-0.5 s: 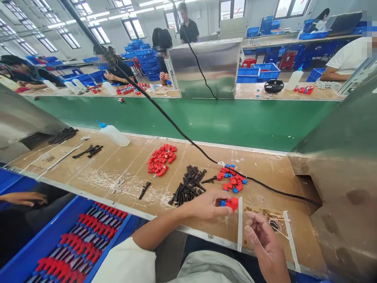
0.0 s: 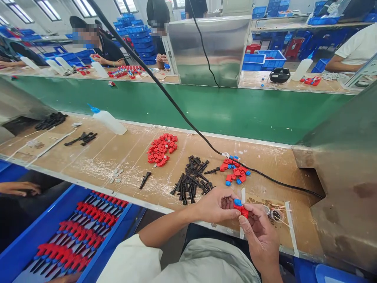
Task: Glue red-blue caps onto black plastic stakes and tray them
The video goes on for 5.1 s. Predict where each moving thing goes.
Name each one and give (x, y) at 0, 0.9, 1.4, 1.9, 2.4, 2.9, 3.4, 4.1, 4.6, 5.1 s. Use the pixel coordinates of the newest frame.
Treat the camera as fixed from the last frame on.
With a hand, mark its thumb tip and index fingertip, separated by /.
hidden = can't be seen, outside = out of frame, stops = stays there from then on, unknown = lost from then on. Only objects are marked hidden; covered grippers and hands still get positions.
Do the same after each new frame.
black plastic stake: hidden hidden (180, 168) (210, 199) (226, 212) (229, 213) (234, 214) (231, 224) hidden hidden
thin wooden glue swab: (283, 222) (283, 222) (283, 222) (283, 222) (283, 222) (283, 222) (283, 222) (278, 230) (265, 222) (263, 221)
left hand: (244, 217)/(239, 211) (182, 181)/(182, 179) (177, 172)/(178, 176) (200, 202)/(207, 199) (220, 207)/(227, 213) (231, 217)/(235, 213) (235, 217)/(242, 218) (238, 233)/(232, 229) unknown
right hand: (242, 215)/(241, 206) (229, 216)/(230, 214) unknown

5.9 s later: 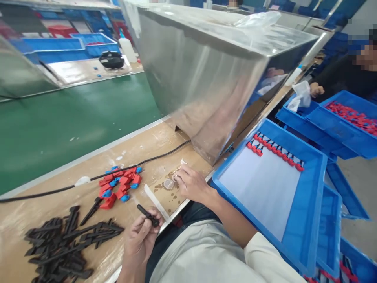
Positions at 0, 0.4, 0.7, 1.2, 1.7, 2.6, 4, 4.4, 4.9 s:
black plastic stake: (148, 215) (152, 204) (148, 203) (153, 192) (151, 191) (148, 193) (145, 201) (144, 201) (131, 201)
thin wooden glue swab: (176, 174) (174, 169) (172, 168) (176, 164) (160, 191) (149, 202) (148, 199) (137, 216) (156, 196)
left hand: (149, 220)/(152, 215) (149, 209)/(161, 205) (146, 205)/(159, 202) (150, 192)/(162, 189) (147, 191)/(161, 186) (146, 194)/(159, 189) (143, 202)/(157, 200) (143, 201)/(157, 201) (124, 201)/(140, 197)
right hand: (177, 178)/(174, 181) (178, 169)/(176, 171) (176, 166)/(181, 168) (180, 161)/(187, 163) (178, 187)/(174, 188) (173, 195)/(165, 199) (165, 192)/(165, 193) (162, 210)/(155, 214) (173, 187)/(178, 187)

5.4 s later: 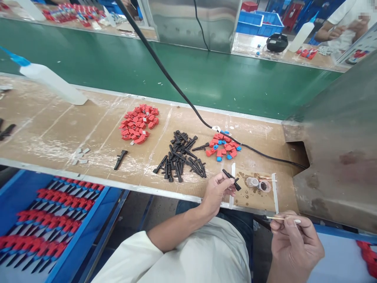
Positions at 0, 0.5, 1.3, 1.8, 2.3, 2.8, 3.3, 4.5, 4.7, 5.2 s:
black plastic stake: (232, 180) (232, 179) (230, 179) (238, 188) (245, 202) (245, 210) (238, 204) stops
thin wooden glue swab: (283, 219) (287, 215) (270, 193) stops
left hand: (238, 179)/(230, 185) (237, 177)/(230, 184) (235, 177)/(229, 183) (241, 187)/(236, 191) (257, 207)/(244, 206) (254, 204)/(244, 208) (245, 198)/(241, 201) (244, 198)/(243, 203) stops
right hand: (285, 216)/(286, 221) (288, 212)/(292, 218) (276, 195)/(287, 187) (250, 205)/(248, 196) (252, 204)/(251, 218) (250, 206)/(250, 220) (238, 225)/(249, 214) unknown

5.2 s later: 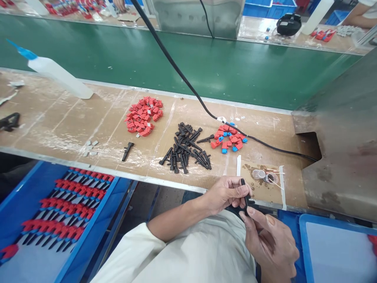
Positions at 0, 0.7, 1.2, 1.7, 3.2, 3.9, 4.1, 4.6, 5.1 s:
black plastic stake: (247, 197) (246, 198) (244, 196) (242, 195) (240, 194) (239, 194) (238, 193) (239, 189) (244, 194)
left hand: (254, 189)/(249, 195) (253, 189)/(249, 196) (253, 188)/(246, 194) (256, 195)/(246, 197) (242, 185)/(242, 190) (243, 187)/(242, 191) (240, 186)/(240, 190) (239, 182)/(239, 186) (248, 195)/(247, 194)
right hand: (245, 210)/(257, 210) (244, 212)/(262, 213) (242, 213)/(260, 211) (245, 208)/(265, 194) (248, 211)/(253, 187) (245, 206)/(249, 186) (250, 206)/(252, 189) (254, 209)/(247, 204) (246, 204)/(245, 198)

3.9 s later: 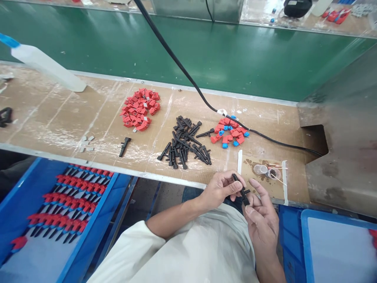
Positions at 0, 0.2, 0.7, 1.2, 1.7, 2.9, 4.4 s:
black plastic stake: (241, 190) (239, 189) (240, 185) (246, 190) (243, 178) (252, 177) (244, 172)
thin wooden glue swab: (279, 179) (279, 179) (279, 179) (279, 179) (281, 183) (289, 183) (286, 178)
left hand: (245, 184)/(244, 188) (242, 183)/(242, 186) (241, 179)/(241, 182) (250, 192)/(249, 190) (247, 177)/(244, 178) (256, 175)/(252, 178) (247, 172)/(248, 173)
right hand: (247, 203)/(251, 182) (252, 203)/(254, 185) (257, 206)/(248, 201) (248, 200)/(247, 194) (282, 189)/(285, 184) (296, 189)/(292, 184) (289, 180)/(287, 178)

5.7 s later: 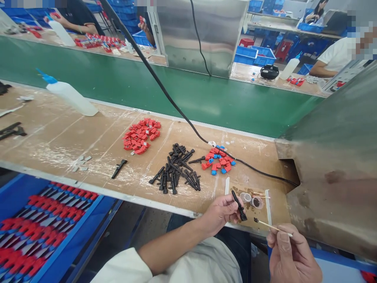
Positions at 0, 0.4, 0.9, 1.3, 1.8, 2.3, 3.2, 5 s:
black plastic stake: (239, 205) (238, 206) (234, 204) (234, 205) (231, 207) (227, 197) (224, 197) (222, 195)
thin wooden glue swab: (273, 227) (261, 228) (251, 225) (248, 228) (247, 228) (248, 231) (264, 229) (263, 206)
left hand: (240, 204)/(241, 207) (239, 205)/(240, 208) (237, 203)/(237, 207) (237, 204)/(236, 209) (234, 205)/(233, 211) (230, 198)/(230, 203) (229, 193)/(220, 203) (224, 192)/(222, 199)
right hand: (280, 230)/(277, 228) (265, 232)/(262, 229) (257, 231)/(254, 227) (253, 232)/(249, 231) (254, 233)/(249, 232) (253, 234)/(247, 232) (268, 230)/(267, 231) (274, 217)/(297, 213)

